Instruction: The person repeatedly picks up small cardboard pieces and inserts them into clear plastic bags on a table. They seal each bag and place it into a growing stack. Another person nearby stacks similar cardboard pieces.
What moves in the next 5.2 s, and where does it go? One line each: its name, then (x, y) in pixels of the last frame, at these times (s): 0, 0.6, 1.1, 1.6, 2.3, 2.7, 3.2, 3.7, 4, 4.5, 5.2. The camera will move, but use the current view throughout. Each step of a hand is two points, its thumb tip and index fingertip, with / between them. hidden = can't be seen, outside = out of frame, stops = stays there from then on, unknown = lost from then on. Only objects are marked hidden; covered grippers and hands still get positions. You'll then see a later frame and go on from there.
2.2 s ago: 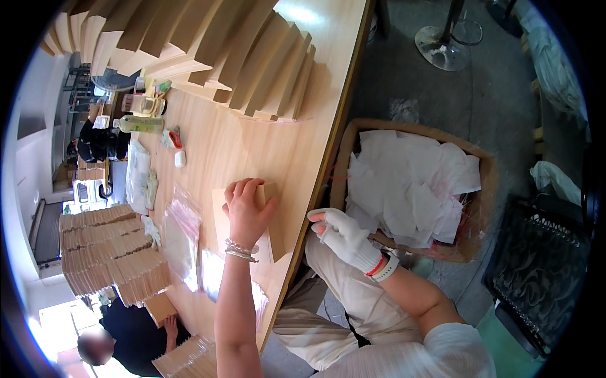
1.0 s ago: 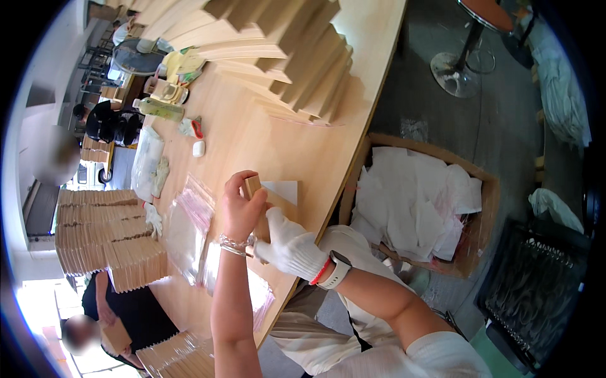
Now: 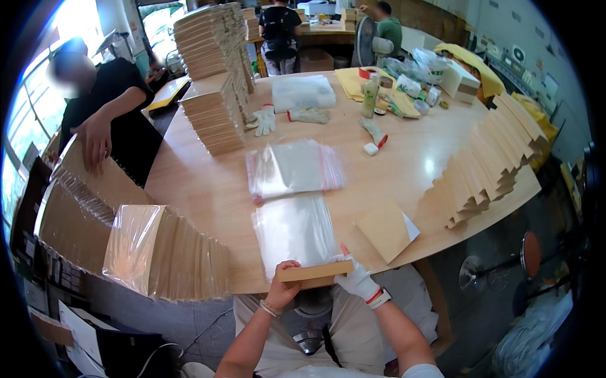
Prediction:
brown cardboard sheet bundle: (315, 272) (360, 282) (322, 295) (323, 271) (339, 289) (332, 300) (329, 298) (324, 283) (319, 262) (314, 262) (314, 264)
clear plastic bag: (294, 232) (294, 232) (294, 232) (292, 227) (306, 235) (305, 245) (336, 286) (334, 278) (324, 267) (318, 271) (314, 272)
left hand: (302, 281)/(295, 267) (328, 290)/(326, 280) (287, 258)/(285, 256) (280, 252)/(277, 258) (300, 285)/(298, 285) (316, 301)/(309, 292) (334, 304)/(334, 295) (333, 304)/(332, 295) (334, 314)/(337, 311) (303, 312)/(308, 312) (287, 309)/(290, 301)
right hand: (338, 274)/(335, 260) (372, 306)/(381, 291) (352, 300)/(347, 290) (349, 275)/(345, 274) (353, 307)/(353, 305) (339, 329)/(344, 318) (346, 315)/(346, 318) (339, 303)/(337, 301) (335, 287)/(335, 285) (329, 318)/(329, 318) (387, 303)/(389, 292)

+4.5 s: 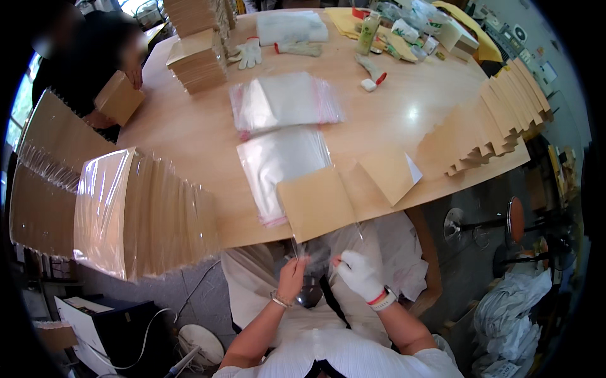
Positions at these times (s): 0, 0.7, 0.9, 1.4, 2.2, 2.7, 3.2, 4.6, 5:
brown cardboard sheet bundle: (316, 203) (316, 205) (316, 205) (316, 210) (291, 191) (92, 204) (91, 211) stops
clear plastic bag: (318, 214) (313, 215) (311, 214) (310, 213) (291, 188) (96, 201) (91, 211) stops
small white paper slip: (414, 170) (414, 170) (414, 170) (414, 170) (414, 170) (414, 170) (414, 170) (425, 165) (442, 185)
left hand: (303, 260)/(308, 260) (287, 258)/(290, 249) (291, 261)/(299, 254) (281, 238)/(281, 242) (258, 262)/(235, 235) (74, 223)/(83, 202) (50, 266)/(39, 246) (421, 163)/(419, 164) (372, 155)/(361, 153)
right hand: (335, 266)/(334, 267) (389, 248)/(391, 236) (354, 239)/(354, 235) (351, 218)/(356, 222) (335, 217)/(331, 193) (127, 216)/(124, 199) (354, 168)/(352, 163) (426, 170)/(423, 168) (422, 232)/(425, 229)

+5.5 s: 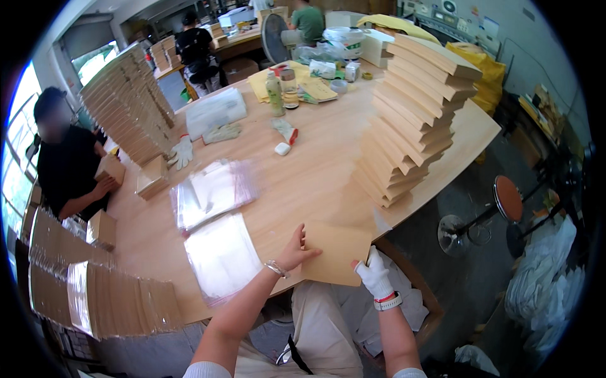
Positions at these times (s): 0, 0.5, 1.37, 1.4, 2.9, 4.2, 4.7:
brown cardboard sheet bundle: (336, 254) (307, 242) (315, 242) (316, 241) (270, 274) (288, 304) (284, 289)
clear plastic bag: (223, 257) (223, 257) (223, 257) (223, 257) (219, 249) (288, 289) (291, 273)
left hand: (318, 246)/(310, 230) (291, 259)/(281, 239) (297, 258)/(288, 239) (297, 258)/(288, 239) (223, 270)/(225, 275) (294, 321)/(293, 315) (297, 320)/(299, 314)
right hand: (355, 261)/(358, 252) (332, 249)/(344, 213) (341, 245)/(335, 228) (340, 244)/(335, 228) (289, 277)/(289, 277) (305, 321)/(305, 320) (296, 308)/(295, 308)

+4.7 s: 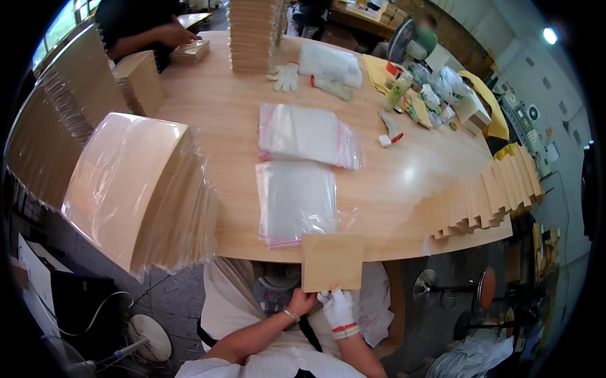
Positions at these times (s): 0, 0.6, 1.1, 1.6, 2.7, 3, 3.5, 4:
brown cardboard sheet bundle: (332, 263) (327, 238) (327, 241) (326, 240) (333, 242) (333, 242) (329, 243) (324, 242)
clear plastic bag: (332, 249) (328, 245) (328, 250) (324, 250) (321, 250) (320, 249) (317, 243) (318, 241)
left hand: (315, 294)/(319, 289) (320, 292)/(321, 290) (288, 271)/(286, 268) (292, 254)/(291, 230) (287, 283)/(292, 280) (291, 286)/(301, 282) (284, 257)/(282, 263) (294, 256)/(290, 256)
right hand: (337, 285)/(334, 284) (337, 267)/(337, 265) (370, 259)/(365, 259) (359, 236)/(358, 235) (383, 314)/(384, 306) (351, 282)/(351, 277) (352, 257)/(354, 262) (349, 257)/(351, 253)

